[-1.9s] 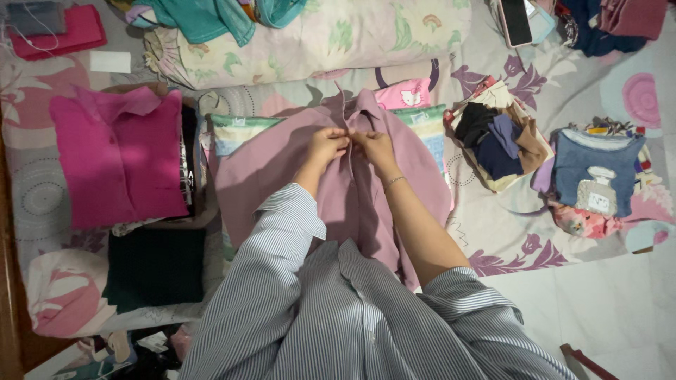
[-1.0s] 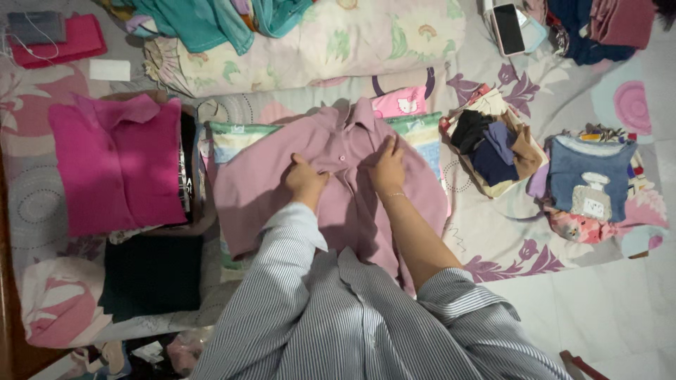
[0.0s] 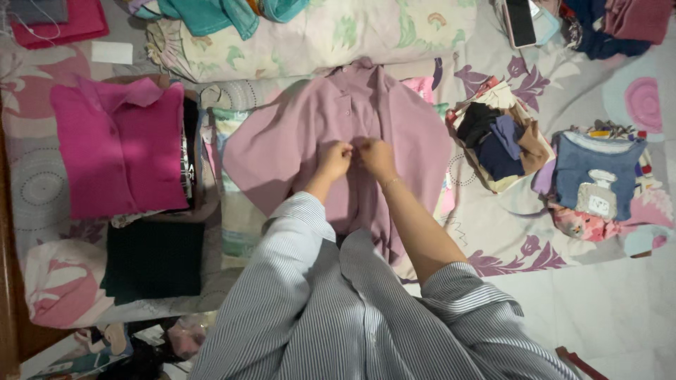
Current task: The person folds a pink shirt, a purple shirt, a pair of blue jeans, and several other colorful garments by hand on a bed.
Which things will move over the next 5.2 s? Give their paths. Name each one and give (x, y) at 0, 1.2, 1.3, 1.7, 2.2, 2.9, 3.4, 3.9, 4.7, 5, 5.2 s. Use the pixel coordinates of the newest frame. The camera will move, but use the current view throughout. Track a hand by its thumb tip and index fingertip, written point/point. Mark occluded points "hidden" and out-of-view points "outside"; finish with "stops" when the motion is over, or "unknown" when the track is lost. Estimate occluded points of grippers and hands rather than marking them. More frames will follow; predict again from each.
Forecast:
left hand: (350, 150)/(350, 146) (343, 153)/(344, 151) (342, 152)/(345, 151) (345, 158)/(347, 156) (347, 161)/(345, 159) (336, 202)/(331, 197) (335, 183)/(335, 181) (343, 165)/(344, 163) (348, 166)/(350, 162) (347, 169)/(345, 163) (348, 169)/(340, 157)
right hand: (361, 148)/(358, 144) (351, 151)/(350, 151) (352, 152)/(351, 152) (352, 163)/(350, 161) (357, 169)/(355, 171) (352, 205)/(353, 198) (345, 186)/(345, 186) (354, 178)/(350, 180) (358, 173)/(357, 174) stops

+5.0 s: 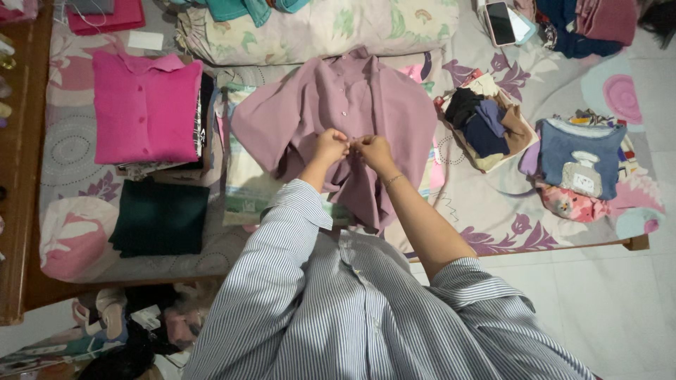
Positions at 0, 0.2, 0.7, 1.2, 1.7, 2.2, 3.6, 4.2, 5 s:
mauve button-up shirt: (343, 125) (344, 125) (348, 128) (346, 150) (349, 152) (362, 126) (378, 141) (383, 137) (390, 132)
left hand: (347, 143)/(345, 139) (348, 142)/(342, 133) (346, 156)/(337, 130) (331, 148)/(329, 148) (327, 93)/(314, 94) (354, 20)/(358, 31) (340, 96)/(335, 91) (358, 14)/(375, 28) (338, 49)/(337, 55)
right hand: (354, 143)/(354, 146) (356, 141)/(357, 144) (376, 153)/(368, 155) (362, 159)/(362, 158) (381, 91)/(387, 94) (405, 39)/(403, 36) (449, 47)/(450, 59) (450, 47)/(444, 50) (502, 53)/(497, 49)

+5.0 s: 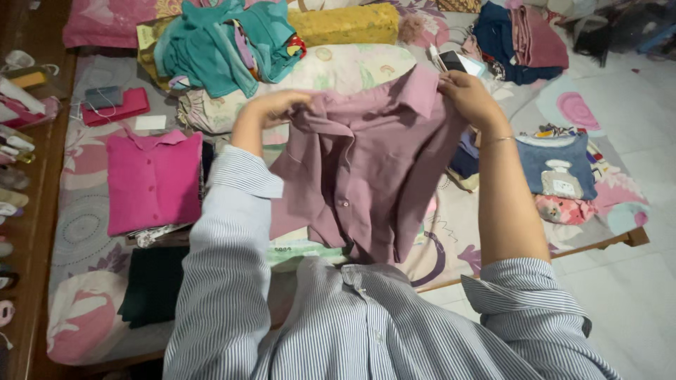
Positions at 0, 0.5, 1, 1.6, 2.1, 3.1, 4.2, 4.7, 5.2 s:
mauve button-up shirt: (364, 164) (392, 150) (434, 47) (348, 155) (326, 177) (318, 188) (320, 182) (317, 174) (310, 172)
left hand: (310, 106)/(310, 111) (355, 48)/(343, 49) outside/(352, 8) (258, 126)/(259, 130) (272, 179)/(271, 176) (317, 245)/(308, 244) (314, 210)/(295, 191) (322, 246)/(329, 205) (283, 221)/(288, 205)
right hand: (436, 87)/(433, 85) (502, 86)/(494, 78) (494, 38)/(486, 34) (294, 207)/(284, 199) (303, 231)/(300, 224) (398, 219)/(399, 220) (373, 244)/(370, 239) (370, 182)/(367, 184) (370, 158)/(375, 148)

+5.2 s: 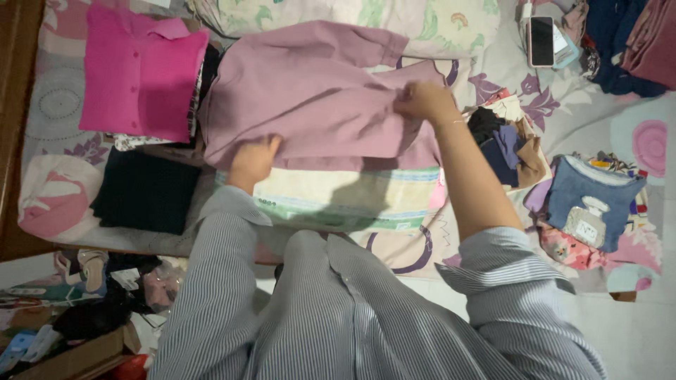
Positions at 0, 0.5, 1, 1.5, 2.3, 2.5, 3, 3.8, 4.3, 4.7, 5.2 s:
mauve button-up shirt: (317, 106) (322, 112) (328, 118) (328, 118) (324, 122) (323, 122) (326, 133) (327, 129) (338, 140) (346, 130) (339, 131)
left hand: (268, 158)/(279, 139) (270, 168)/(266, 163) (350, 174)/(368, 152) (338, 177)/(358, 160) (287, 191)/(313, 167) (289, 207)/(311, 177) (301, 175)/(296, 152) (346, 173)/(351, 146) (362, 89)/(356, 81) (365, 86)/(359, 64) (319, 85)/(325, 79)
right hand: (399, 113)/(410, 100) (425, 118)/(428, 108) (399, 156)/(402, 135) (383, 181)/(386, 170) (388, 170)/(391, 172) (393, 184)/(396, 184) (404, 167)/(410, 148) (380, 161)/(389, 138) (394, 88)/(394, 83) (394, 70)/(401, 67) (447, 84)/(451, 76)

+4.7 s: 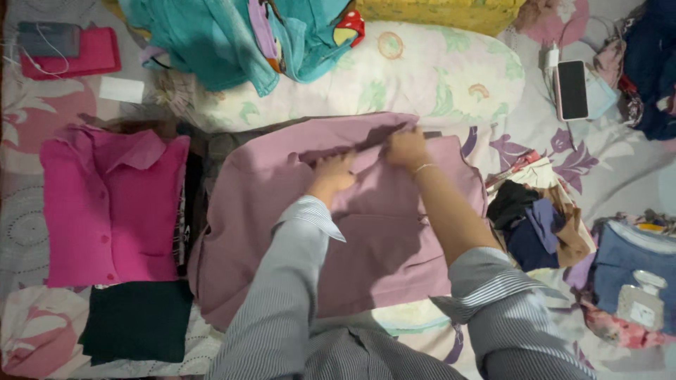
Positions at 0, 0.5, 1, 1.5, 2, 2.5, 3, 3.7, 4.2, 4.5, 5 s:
mauve button-up shirt: (343, 222) (333, 239) (323, 248) (331, 252) (337, 236) (331, 241) (330, 267) (333, 257) (342, 254) (339, 250) (335, 255)
left hand: (358, 177)/(350, 151) (307, 193)/(313, 185) (326, 263)/(317, 254) (350, 224)/(348, 207) (274, 178)/(263, 175) (285, 184)/(272, 151) (240, 254)/(233, 241) (248, 226)/(250, 219) (370, 279)/(367, 248) (374, 276)/(371, 243) (431, 255)/(418, 229)
right hand: (388, 153)/(395, 147) (447, 184)/(450, 176) (435, 265)/(439, 254) (411, 203)/(410, 189) (343, 173)/(346, 170) (324, 159)/(310, 155) (323, 218)/(307, 219) (373, 266)/(366, 260) (432, 240)/(430, 237) (465, 249)/(461, 252) (468, 233)/(460, 220)

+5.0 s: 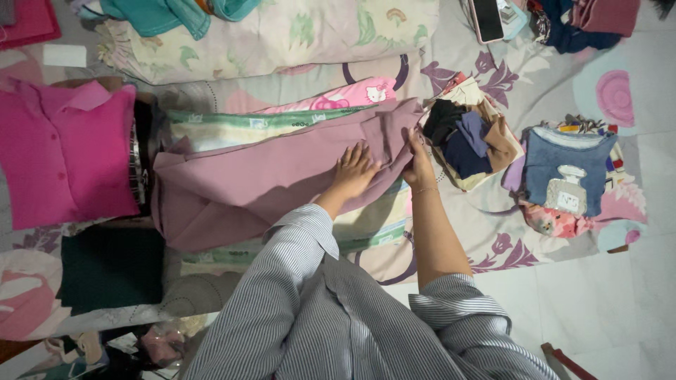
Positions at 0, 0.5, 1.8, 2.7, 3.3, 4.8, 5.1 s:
mauve button-up shirt: (290, 174) (279, 180) (262, 177) (258, 173) (235, 158) (88, 98) (108, 95)
left hand: (379, 164)/(368, 145) (317, 134)/(336, 143) (249, 167)/(249, 161) (249, 205)/(245, 192) (208, 161)/(206, 133) (98, 133)/(67, 114) (114, 141)/(92, 122)
right hand: (408, 134)/(403, 128) (350, 146)/(348, 146) (304, 159)/(304, 152) (280, 223)/(283, 200) (264, 156)/(259, 148) (97, 120)/(74, 95) (102, 131)/(84, 108)

